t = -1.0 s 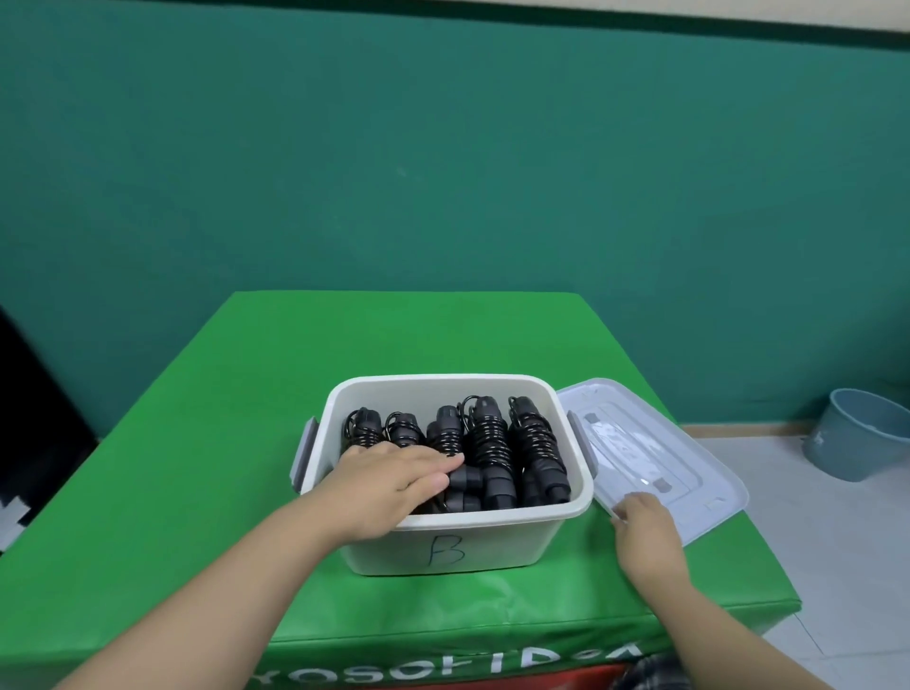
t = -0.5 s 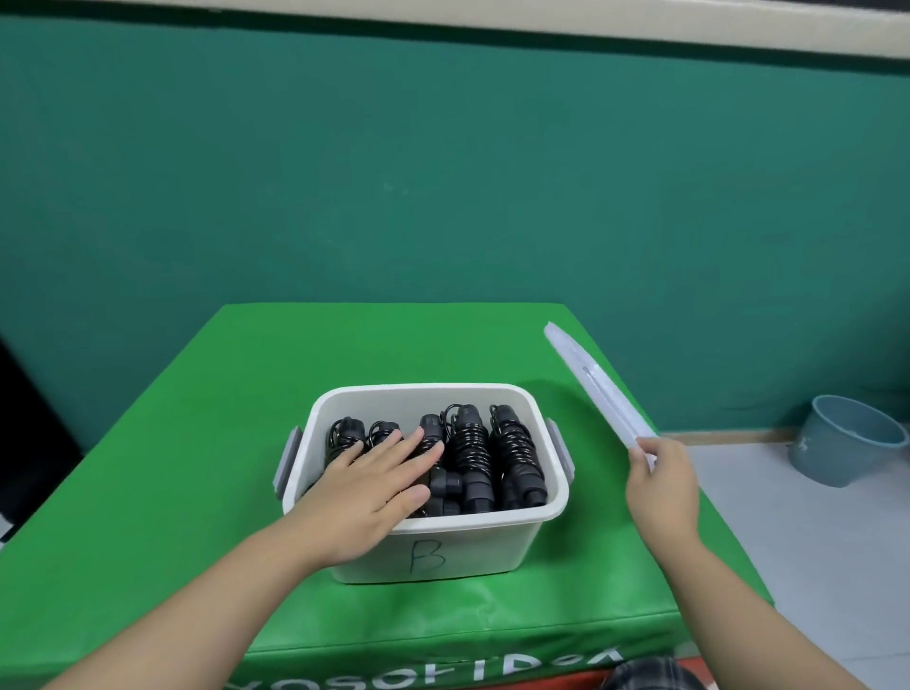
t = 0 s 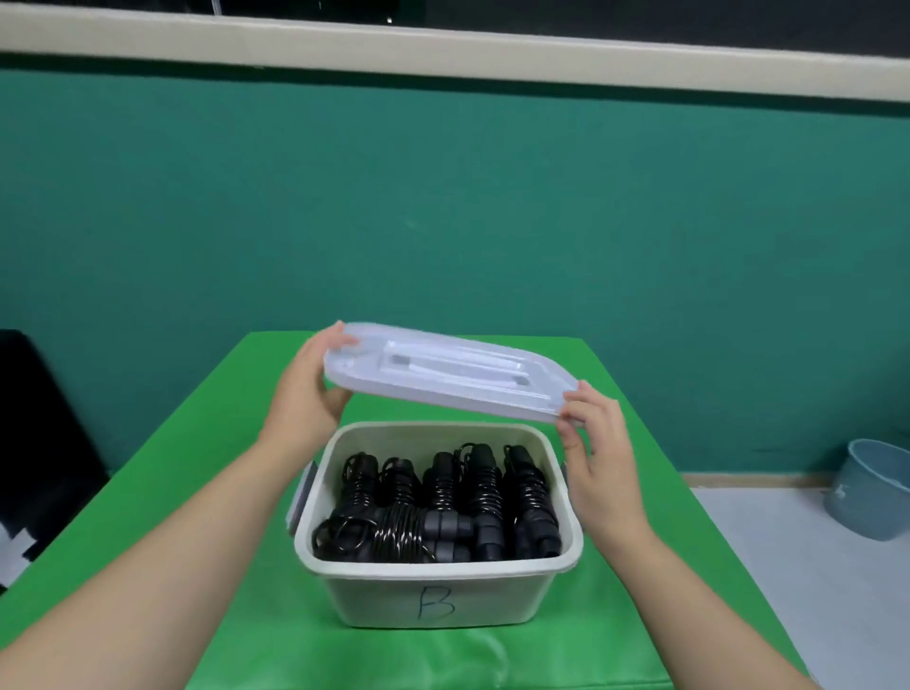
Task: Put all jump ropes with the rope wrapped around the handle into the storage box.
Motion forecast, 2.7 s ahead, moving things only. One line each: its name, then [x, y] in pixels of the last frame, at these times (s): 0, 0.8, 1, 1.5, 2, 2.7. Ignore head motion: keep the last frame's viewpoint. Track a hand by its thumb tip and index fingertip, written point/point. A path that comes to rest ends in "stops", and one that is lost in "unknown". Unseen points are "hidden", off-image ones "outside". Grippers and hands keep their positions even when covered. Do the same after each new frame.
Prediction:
pale lavender plastic box lid with gray handle: [455, 371] [424, 380] [439, 436] [446, 472] [442, 487] [442, 490]
left hand: [351, 388]/[362, 336] [320, 346]/[323, 349] [343, 417]/[319, 397] [344, 452]/[333, 427] [334, 476]/[328, 450] [339, 487]/[291, 477]
right hand: [560, 418]/[547, 412] [520, 379]/[546, 340] [535, 414]/[553, 389] [541, 461]/[555, 444] [543, 473]/[551, 452] [538, 481]/[582, 487]

